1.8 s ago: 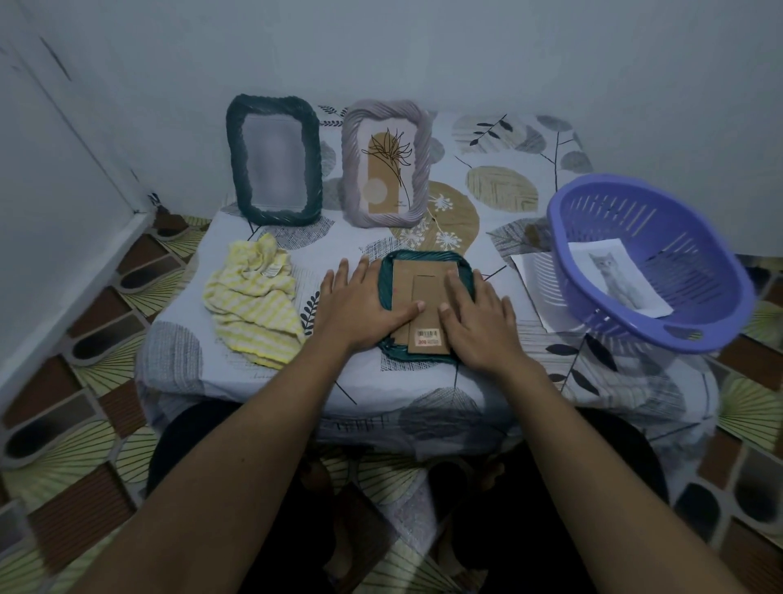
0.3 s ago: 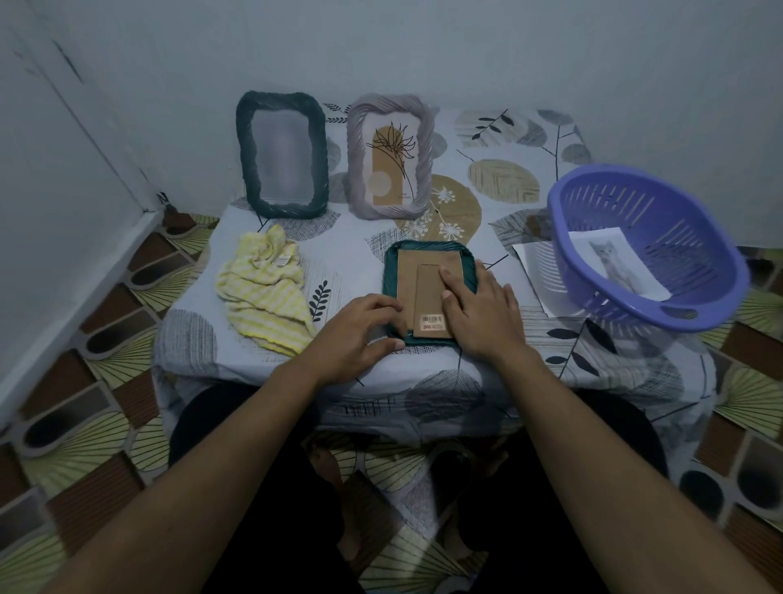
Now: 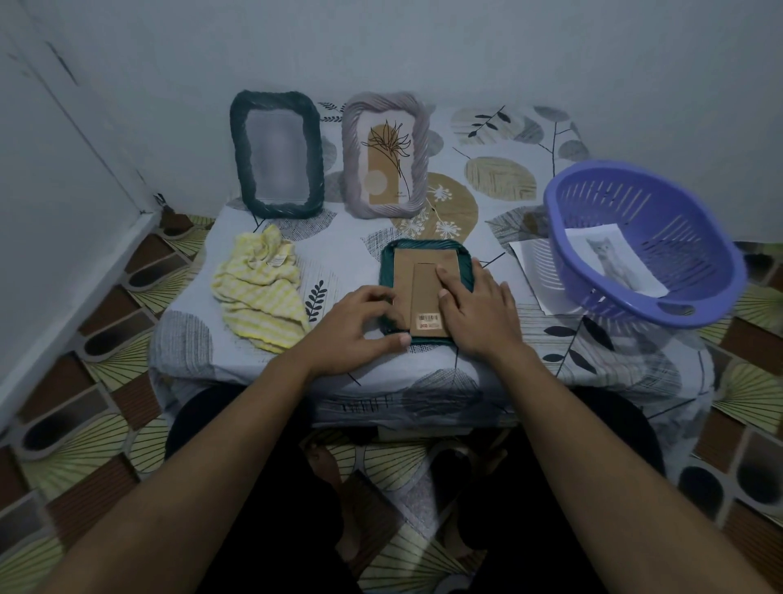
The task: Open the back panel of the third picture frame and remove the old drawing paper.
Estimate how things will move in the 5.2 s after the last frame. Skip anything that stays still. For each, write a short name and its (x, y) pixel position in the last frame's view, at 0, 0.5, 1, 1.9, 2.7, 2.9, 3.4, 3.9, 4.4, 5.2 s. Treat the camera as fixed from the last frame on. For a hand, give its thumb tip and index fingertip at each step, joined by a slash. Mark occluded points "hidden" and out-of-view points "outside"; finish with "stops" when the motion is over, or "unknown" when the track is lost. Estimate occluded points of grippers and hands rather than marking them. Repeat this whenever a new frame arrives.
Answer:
brown cardboard back panel: (426, 291) (426, 291) (426, 291) (426, 291) (426, 290) (433, 292) (436, 292) (439, 290) (435, 277) (344, 290)
left hand: (409, 336)/(405, 324) (423, 289)/(376, 252) (423, 289)/(376, 250) (423, 289)/(378, 251) (426, 289)/(391, 277) (432, 289)/(398, 277) (411, 281)/(404, 278) (410, 281)/(405, 278) (406, 274)/(406, 274) (332, 288)/(310, 274)
right hand: (445, 288)/(442, 263) (443, 288)/(440, 262) (460, 309)/(475, 277) (472, 312)/(478, 303) (457, 298)/(461, 275) (464, 298)/(470, 279) (470, 292)/(470, 282) (475, 284)/(468, 281) (464, 266)/(463, 257) (368, 302)/(371, 282)

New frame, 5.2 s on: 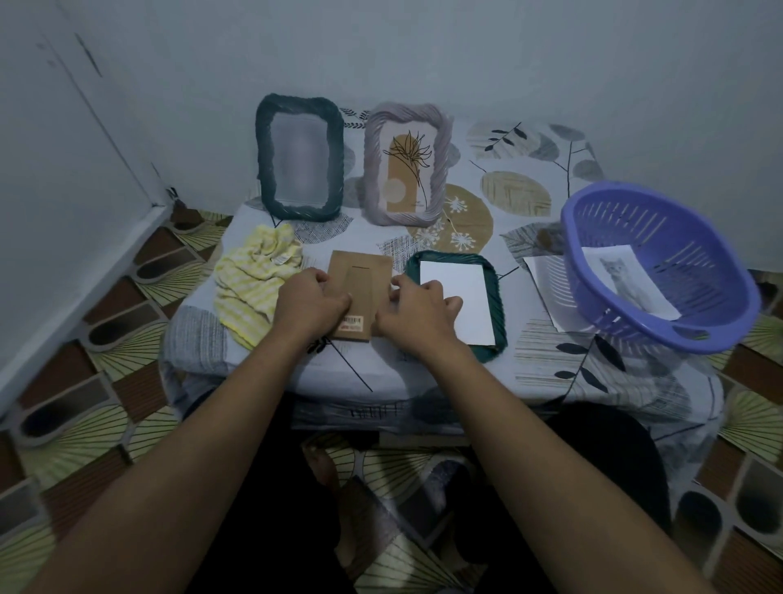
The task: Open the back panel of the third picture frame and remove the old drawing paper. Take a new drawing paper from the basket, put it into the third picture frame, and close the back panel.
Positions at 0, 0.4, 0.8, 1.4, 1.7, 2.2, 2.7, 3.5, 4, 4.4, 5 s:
white paper sheet: (456, 303) (456, 303) (456, 303) (478, 300) (486, 294) (518, 259) (553, 264) (559, 293) (550, 296) stops
paper with cat drawing: (628, 282) (628, 282) (628, 282) (628, 282) (628, 282) (628, 282) (628, 282) (628, 282) (628, 282) (628, 271) (621, 265)
left hand: (347, 293)/(325, 277) (348, 300)/(329, 280) (420, 290)/(420, 272) (451, 290)/(424, 264) (451, 280)/(446, 252) (463, 247)/(452, 201) (512, 259)/(499, 226) (539, 280)/(522, 265) (567, 253)/(570, 267) (571, 259)/(571, 267) (574, 258)/(568, 268)
right hand: (383, 308)/(387, 288) (391, 307)/(388, 289) (481, 297)/(470, 273) (484, 305)/(487, 281) (482, 308)/(485, 282) (548, 263)/(538, 240) (605, 280)/(594, 266) (596, 275)/(581, 265) (621, 285)/(616, 280) (616, 298)/(623, 289) (601, 292)/(628, 291)

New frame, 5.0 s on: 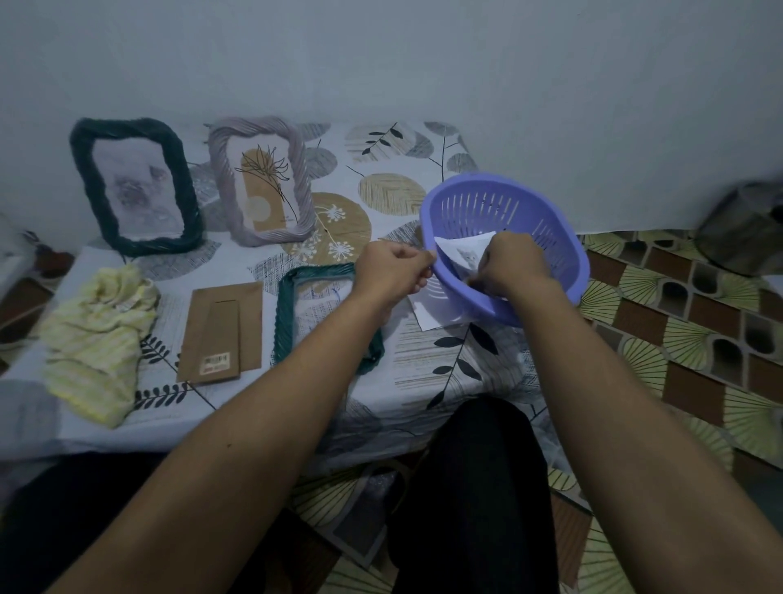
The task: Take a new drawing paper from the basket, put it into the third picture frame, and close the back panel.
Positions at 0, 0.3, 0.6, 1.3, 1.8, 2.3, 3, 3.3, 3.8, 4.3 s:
paper with cat drawing: (475, 255) (449, 250) (351, 223) (274, 288) (290, 317) (290, 322) (282, 323) (271, 325) (218, 352) (218, 352)
left hand: (431, 255)/(427, 266) (409, 253)/(407, 259) (355, 269)/(351, 266) (293, 304)/(272, 281) (305, 318)/(284, 290) (301, 316)/(294, 298) (302, 315)/(294, 296) (294, 306)/(289, 290) (216, 328)/(185, 320) (191, 317)/(189, 312)
right hand: (468, 282)/(489, 278) (466, 246)/(468, 250) (388, 242)/(395, 244) (340, 288)/(353, 277) (354, 313)/(368, 306) (353, 314)/(365, 289) (353, 315)/(365, 291) (352, 310)/(367, 291) (268, 335)/(271, 315) (255, 338)/(264, 339)

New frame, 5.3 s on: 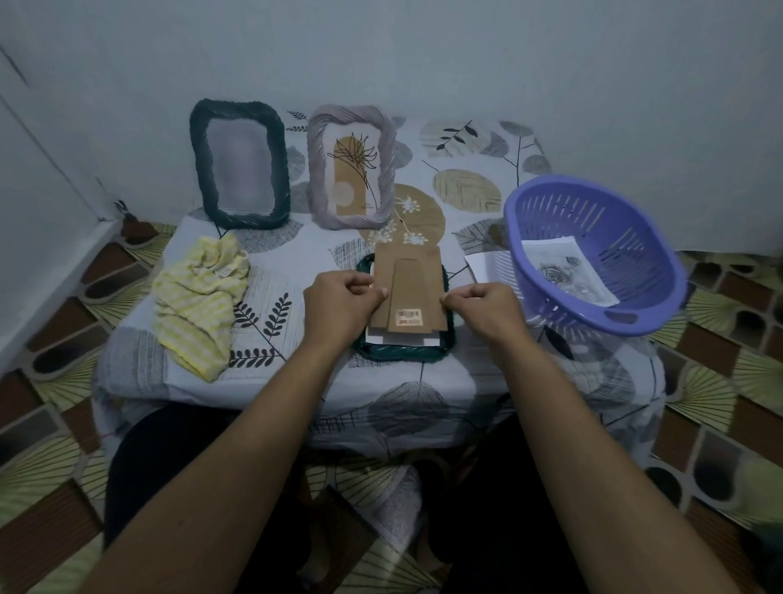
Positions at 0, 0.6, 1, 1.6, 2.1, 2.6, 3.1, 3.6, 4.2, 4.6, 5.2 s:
brown cardboard back panel: (407, 288) (405, 301) (402, 302) (402, 306) stops
left hand: (387, 286)/(372, 277) (383, 299)/(369, 287) (380, 300)/(366, 287) (384, 309)/(366, 283) (379, 317)/(363, 285) (377, 298)/(372, 281) (372, 259)/(368, 254) (370, 258)/(373, 261) (356, 269)/(358, 251) (387, 311)/(351, 269) (391, 315)/(352, 269)
right hand: (436, 299)/(439, 305) (440, 307)/(440, 316) (436, 305)/(437, 310) (438, 313)/(436, 305) (424, 294)/(434, 266) (406, 296)/(408, 268) (406, 297)/(410, 269) (405, 297)/(408, 269) (405, 297)/(407, 271) (406, 295)/(405, 272) (427, 285)/(439, 261)

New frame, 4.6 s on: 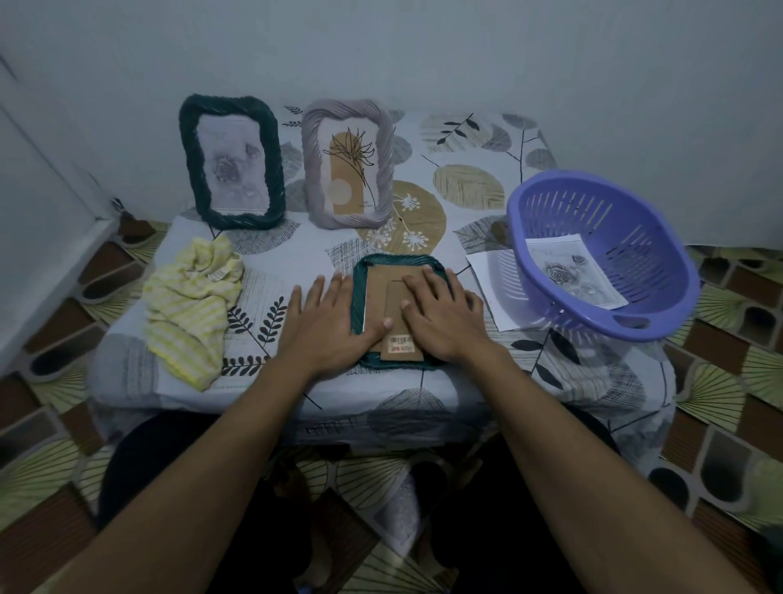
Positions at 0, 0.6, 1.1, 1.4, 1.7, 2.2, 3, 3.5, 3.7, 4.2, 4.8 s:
left hand: (386, 315)/(348, 271) (390, 319)/(350, 271) (391, 321)/(349, 270) (390, 321)/(349, 270) (391, 321)/(349, 269) (391, 321)/(349, 270) (381, 311)/(352, 266) (374, 353)/(381, 324) (372, 343)/(379, 334) (371, 348)/(377, 339) (370, 355)/(364, 351)
right hand: (406, 298)/(405, 273) (428, 287)/(440, 261) (427, 287)/(442, 263) (428, 285)/(441, 263) (427, 284)/(442, 263) (423, 284)/(434, 266) (410, 299)/(413, 272) stops

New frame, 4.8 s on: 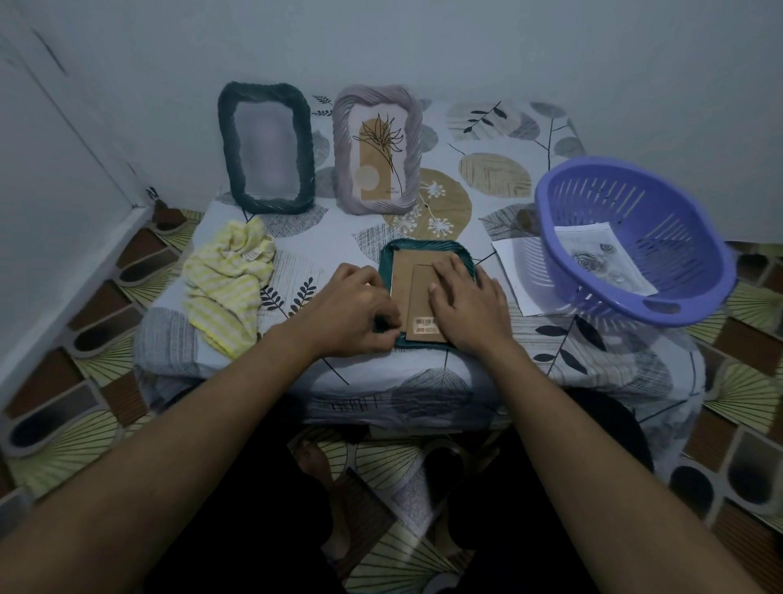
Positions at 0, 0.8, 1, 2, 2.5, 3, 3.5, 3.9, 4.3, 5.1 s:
left hand: (396, 334)/(389, 331) (387, 281)/(371, 258) (402, 292)/(372, 259) stops
right hand: (434, 284)/(437, 259) (433, 283)/(436, 260) (433, 284)/(436, 260) (464, 325)/(480, 324) (466, 331)/(470, 337) (466, 330)/(474, 328) (468, 330)/(465, 326) (464, 332)/(469, 337) (468, 334)/(464, 341) (457, 287)/(458, 269)

